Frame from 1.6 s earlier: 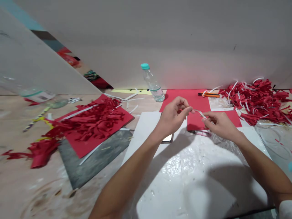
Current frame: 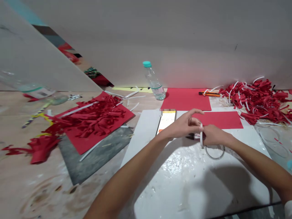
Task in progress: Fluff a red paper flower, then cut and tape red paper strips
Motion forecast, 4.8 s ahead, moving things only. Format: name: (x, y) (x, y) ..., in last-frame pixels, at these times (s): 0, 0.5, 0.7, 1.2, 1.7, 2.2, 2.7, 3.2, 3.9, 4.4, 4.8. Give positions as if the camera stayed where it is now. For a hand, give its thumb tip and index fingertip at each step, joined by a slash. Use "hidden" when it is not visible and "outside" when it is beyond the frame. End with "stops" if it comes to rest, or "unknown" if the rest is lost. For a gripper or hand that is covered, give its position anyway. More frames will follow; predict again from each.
pink thread snips: (193, 137) (205, 116) (212, 110) (210, 124) (207, 123) (206, 123) (206, 124) (216, 126) (226, 145) stops
left hand: (204, 130)/(204, 119) (203, 121)/(201, 125) (198, 117)/(196, 120) (196, 115)/(196, 119) (197, 117)/(198, 120) (198, 117)/(198, 121) (198, 117)/(198, 121) (196, 115)/(196, 118) (196, 117)/(200, 112) (198, 123)/(202, 114) (198, 125)/(202, 119)
right hand: (202, 142)/(202, 138) (206, 120)/(203, 116) (213, 111)/(207, 116) (213, 126)/(209, 126) (209, 125)/(206, 127) (210, 125)/(206, 128) (210, 126)/(207, 129) (218, 128)/(216, 129) (204, 116)/(203, 118) (230, 91)/(229, 97) (224, 96)/(223, 98)

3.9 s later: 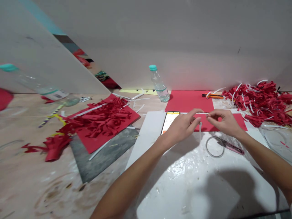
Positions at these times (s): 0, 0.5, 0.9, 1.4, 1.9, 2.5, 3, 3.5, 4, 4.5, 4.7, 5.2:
white double-sided tape roll: (215, 147) (215, 147) (215, 147) (215, 147) (215, 147) (215, 146) (219, 143) (230, 137) (205, 134) (217, 133) (216, 132) (214, 130)
narrow red paper rectangle: (219, 122) (219, 122) (219, 122) (219, 122) (219, 122) (219, 122) (219, 122) (219, 121) (206, 105) (201, 106) (203, 106) (205, 110)
left hand: (200, 119)/(204, 114) (202, 124)/(206, 116) (201, 126)/(205, 121) (200, 125)/(204, 120) (196, 124)/(200, 125) (204, 123)/(204, 126) (197, 115)/(197, 108) (197, 120)/(194, 118) (196, 98)/(193, 108) (201, 102)/(206, 104) (201, 104)/(206, 107) (201, 106)/(207, 109)
right hand: (208, 117)/(207, 120) (233, 93)/(232, 99) (227, 97)/(227, 100) (228, 98)/(227, 99) (208, 118)/(207, 119) (204, 127)/(204, 130) (219, 122)/(222, 125) (253, 108)/(249, 112) (217, 109)/(219, 113) (205, 107)/(209, 112) stops

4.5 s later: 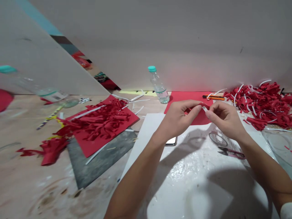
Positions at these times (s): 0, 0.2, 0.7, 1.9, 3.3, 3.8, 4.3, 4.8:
white double-sided tape roll: (218, 139) (217, 138) (215, 136) (209, 134) (209, 134) (209, 134) (209, 134) (236, 122)
narrow red paper rectangle: (201, 116) (202, 115) (205, 119) (209, 85) (194, 99) (189, 102) (194, 107) (195, 108)
left hand: (201, 107)/(206, 108) (202, 108)/(207, 111) (201, 110)/(208, 114) (188, 100)/(182, 98) (185, 84)/(184, 89) (158, 77)/(161, 80) (161, 83)/(162, 88) (161, 85)/(163, 88)
right hand: (205, 112)/(210, 116) (206, 111)/(210, 116) (206, 111)/(212, 117) (221, 105)/(221, 106) (214, 122)/(217, 124) (239, 112)/(242, 114) (280, 92)/(273, 98) outside/(290, 92)

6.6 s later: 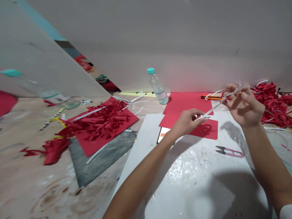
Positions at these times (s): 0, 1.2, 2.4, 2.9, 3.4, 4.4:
white double-sided tape roll: (200, 118) (180, 88) (196, 104) (194, 104) (199, 106) (197, 103)
pink thread snips: (230, 152) (226, 161) hidden (261, 107) (210, 125) (206, 123)
narrow red paper rectangle: (194, 127) (194, 127) (194, 127) (194, 127) (208, 97) (210, 103)
left hand: (208, 119)/(206, 118) (188, 100)/(188, 106) (195, 121)/(199, 127) (192, 121)/(197, 126) (195, 121)/(200, 127) (196, 119)/(200, 123)
right hand: (241, 94)/(241, 93) (228, 165)/(229, 160) unknown

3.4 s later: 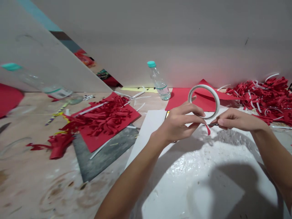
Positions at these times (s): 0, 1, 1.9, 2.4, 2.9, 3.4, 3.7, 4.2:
white double-sided tape roll: (203, 102) (202, 99) (204, 101) (203, 102) (194, 102) (197, 119) (199, 119) (199, 119)
pink thread snips: (216, 123) (212, 122) (213, 124) (217, 141) (217, 160) stops
narrow red paper rectangle: (214, 92) (217, 100) stops
white tape strip with red scrap: hidden hidden hidden hidden hidden (211, 113) (207, 115) (204, 114)
left hand: (200, 119)/(205, 125) (200, 116)/(205, 121) (204, 120)/(205, 123) (203, 119)/(206, 122) (199, 114)/(198, 106) (201, 123)/(200, 121) (207, 118)/(206, 117) (202, 110)/(198, 112)
right hand: (217, 123)/(231, 128) (213, 119)/(226, 129) (215, 123)/(214, 134) (216, 146)/(212, 144) (207, 141)/(204, 140) (208, 116)/(210, 118) (207, 117)/(207, 119) (205, 119)/(204, 121)

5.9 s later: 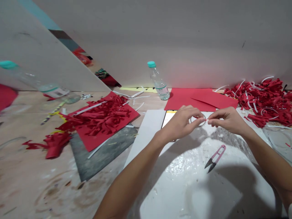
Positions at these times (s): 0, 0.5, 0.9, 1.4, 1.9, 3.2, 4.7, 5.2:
white tape strip with red scrap: (206, 119) (205, 102) (258, 97) (271, 88) (238, 82) (235, 83) hidden (249, 77)
left hand: (205, 119)/(202, 123) (196, 112)/(196, 108) (195, 115)/(196, 114) (197, 120)/(198, 120) (196, 120)/(197, 120) (227, 98)/(226, 87) (211, 120)/(211, 111) (199, 128)/(200, 120)
right hand: (206, 122)/(206, 123) (219, 108)/(216, 109) (272, 100)/(272, 97) (278, 91)/(280, 89) (253, 80)/(254, 80) (241, 78)/(240, 73) unknown

